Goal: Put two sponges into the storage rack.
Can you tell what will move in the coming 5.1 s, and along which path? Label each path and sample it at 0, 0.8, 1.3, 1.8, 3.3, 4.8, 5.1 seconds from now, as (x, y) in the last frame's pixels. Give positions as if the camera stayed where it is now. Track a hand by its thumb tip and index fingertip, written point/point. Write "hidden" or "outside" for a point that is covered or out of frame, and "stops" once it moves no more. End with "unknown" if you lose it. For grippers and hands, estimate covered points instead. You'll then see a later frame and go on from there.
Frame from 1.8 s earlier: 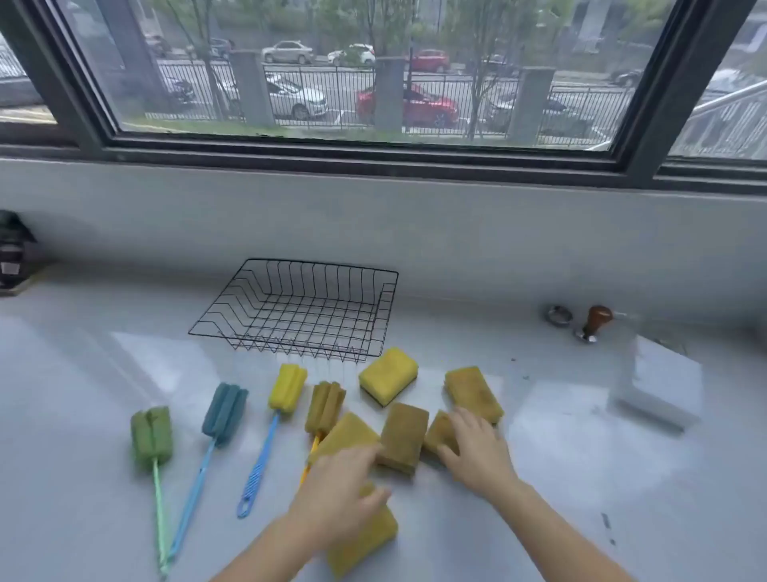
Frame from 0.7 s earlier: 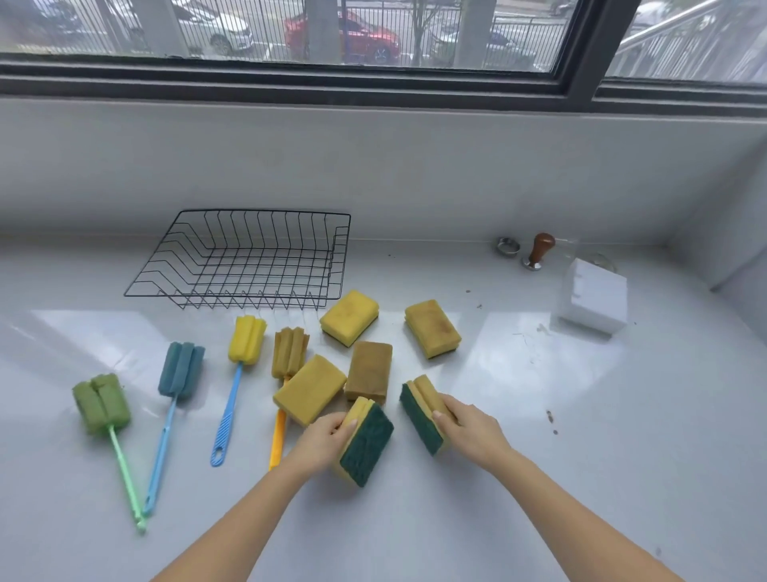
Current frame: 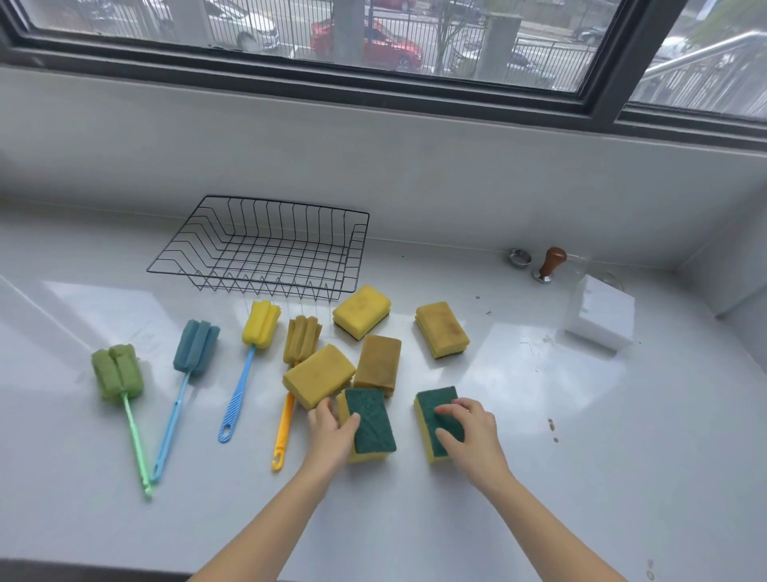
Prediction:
yellow sponge with green scouring pad: (367, 425) (368, 420) (331, 361) (229, 292) (236, 231) stops
yellow sponge with green scouring pad: (439, 422) (416, 437) (393, 386) (309, 313) (278, 242) stops
yellow sponge with green scouring pad: (319, 376) (319, 376) (319, 376) (319, 376) (319, 376) (329, 375) (331, 400)
brownish sponge with green scouring pad: (378, 364) (378, 364) (378, 364) (378, 364) hidden (375, 354) (383, 386)
left hand: (354, 411)/(339, 395) (379, 439)/(361, 394) (315, 381)/(327, 340) (198, 312)/(224, 279) (231, 237)/(241, 208) (344, 398)/(351, 353) (344, 416)/(351, 386)
right hand: (439, 429)/(435, 410) (412, 460)/(415, 435) (390, 409)/(388, 377) (297, 322)/(287, 299) (262, 239)/(260, 223) (359, 380)/(357, 349) (374, 394)/(377, 368)

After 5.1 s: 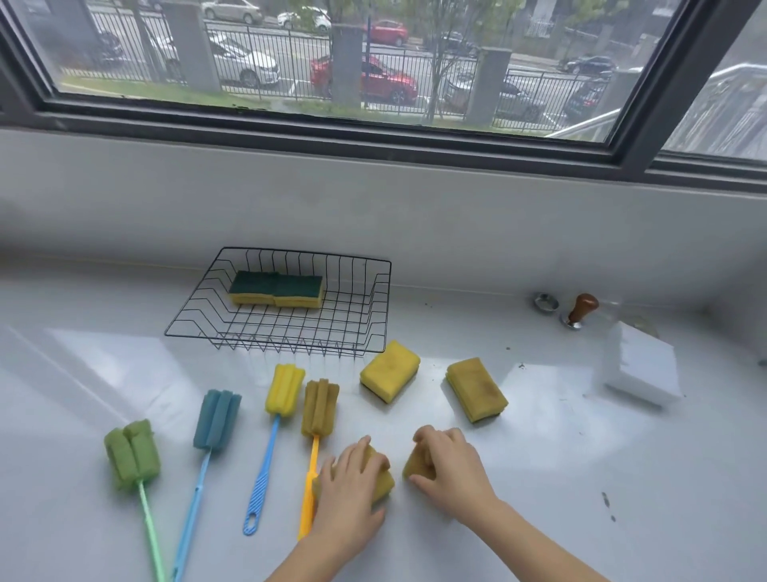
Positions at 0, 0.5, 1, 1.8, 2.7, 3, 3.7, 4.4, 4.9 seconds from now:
yellow sponge with green scouring pad: (366, 476) (400, 459) (385, 467) (387, 477) (389, 486) (334, 401) (286, 294) (341, 270) (343, 284)
brownish sponge with green scouring pad: (423, 462) (441, 467) (434, 437) (452, 450) (443, 460) (395, 393) (340, 292) (349, 302) (349, 302)
left hand: (383, 500)/(388, 462) (406, 476)/(405, 419) (401, 492)/(372, 442) (380, 509)/(395, 473) (378, 490)/(391, 474) (318, 408)/(333, 394) (281, 306)/(283, 289) (337, 280)/(341, 265) (331, 301)/(347, 275)
right hand: (414, 472)/(414, 440) (436, 476)/(430, 455) (469, 467)/(465, 426) (461, 478)/(446, 437) (470, 474)/(441, 447) (405, 408)/(395, 380) (356, 298)/(343, 280) (400, 308)/(402, 291) (417, 357)/(414, 351)

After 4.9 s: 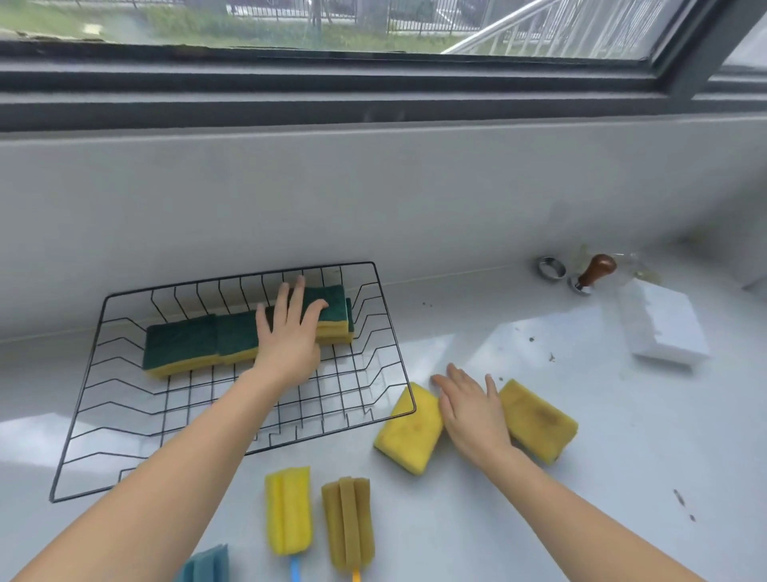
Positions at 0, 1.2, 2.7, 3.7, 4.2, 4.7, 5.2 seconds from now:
bright yellow sponge with green scouring pad: (411, 428) (409, 479) (503, 540) (515, 533) (512, 532) (508, 553) (376, 523)
stained yellow sponge with green scouring pad: (537, 421) (546, 415) (573, 505) (570, 496) (576, 513) (558, 522) (443, 488)
left hand: (307, 340)/(321, 298) (438, 528)/(432, 454) outside/(475, 507) (493, 557)/(506, 515) (497, 563)/(510, 518) outside/(508, 535) (353, 560)/(371, 538)
right hand: (444, 391)/(433, 378) (509, 437)/(491, 396) (575, 498)/(546, 470) (561, 511)/(559, 449) (593, 551)/(591, 498) (572, 540)/(561, 518) (456, 507)/(445, 492)

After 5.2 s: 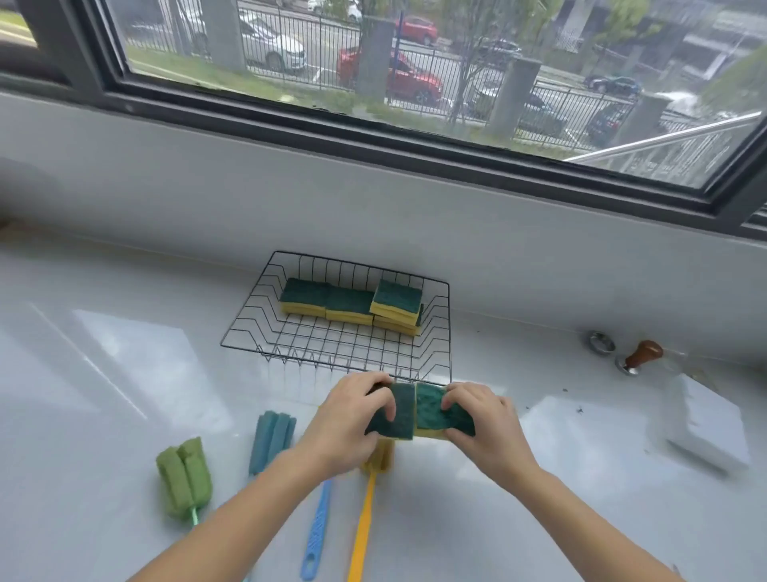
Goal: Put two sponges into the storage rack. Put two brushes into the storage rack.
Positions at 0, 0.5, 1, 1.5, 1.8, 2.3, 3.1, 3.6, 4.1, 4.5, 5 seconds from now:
bright yellow sponge with green scouring pad: (391, 410) (287, 284) (302, 271) stops
stained yellow sponge with green scouring pad: (442, 412) (330, 292) (337, 278) (341, 281) (342, 279) stops
yellow sponge brush with blue handle: (322, 504) (322, 504) (322, 504) (322, 504) (322, 504) (322, 504) (322, 504) (322, 504) (317, 476) (314, 474) (311, 403)
brown sponge brush with orange handle: (370, 490) (370, 490) (370, 490) (370, 490) (370, 490) (370, 490) (370, 490) (370, 490) (350, 481) (346, 472) (345, 399)
left hand: (370, 423)/(387, 410) (264, 294)/(282, 290) (290, 282)/(304, 275) (291, 286)/(304, 276) (299, 291)/(304, 278) (300, 299)/(308, 280) (296, 319)/(299, 293) (315, 470)/(317, 451) (323, 496)/(330, 493) (331, 496)/(328, 493) (338, 423)/(344, 418)
right hand: (447, 430)/(442, 409) (332, 311)/(333, 293) (340, 293)/(338, 275) (358, 295)/(342, 277) (360, 293)/(346, 281) (352, 294)/(349, 281) (368, 298)/(360, 282) (416, 414)/(401, 408) (357, 482)/(355, 485) (343, 485)/(343, 472) (348, 409)/(327, 396)

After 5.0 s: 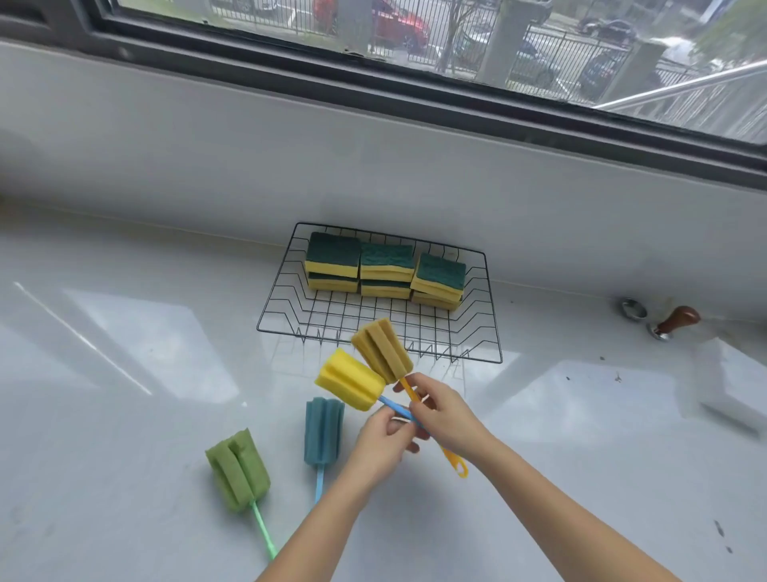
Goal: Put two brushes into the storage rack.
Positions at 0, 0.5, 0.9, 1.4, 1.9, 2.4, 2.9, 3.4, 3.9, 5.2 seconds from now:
yellow sponge brush with blue handle: (395, 407) (360, 303) (350, 322) (352, 327) (355, 334) stops
brown sponge brush with orange handle: (412, 394) (373, 296) (368, 316) (363, 312) (364, 303) (369, 304) (366, 315) stops
green sponge brush with green handle: (260, 521) (260, 521) (260, 521) (260, 521) (260, 521) (260, 521) (260, 521) (260, 521) (260, 521) (383, 328)
teal sponge brush with light blue handle: (320, 484) (320, 484) (320, 484) (320, 484) (320, 484) (320, 484) (320, 484) (320, 484) (320, 484) (379, 294)
left hand: (413, 421)/(420, 417) (381, 310)/(393, 310) (318, 301)/(334, 283) (325, 310)/(330, 291) (325, 310)/(329, 286) (324, 309)/(328, 286) (324, 309)/(328, 288) (324, 315)/(332, 306) (234, 489)/(242, 487) (393, 329)/(399, 318)
right hand: (419, 405)/(396, 393) (369, 295)/(364, 304) (359, 318)/(352, 316) (366, 321)/(360, 320) (366, 332)/(367, 314) (368, 331)/(375, 298) (367, 333)/(368, 311) (373, 315)/(363, 302) (344, 488)/(340, 490) (387, 298)/(371, 288)

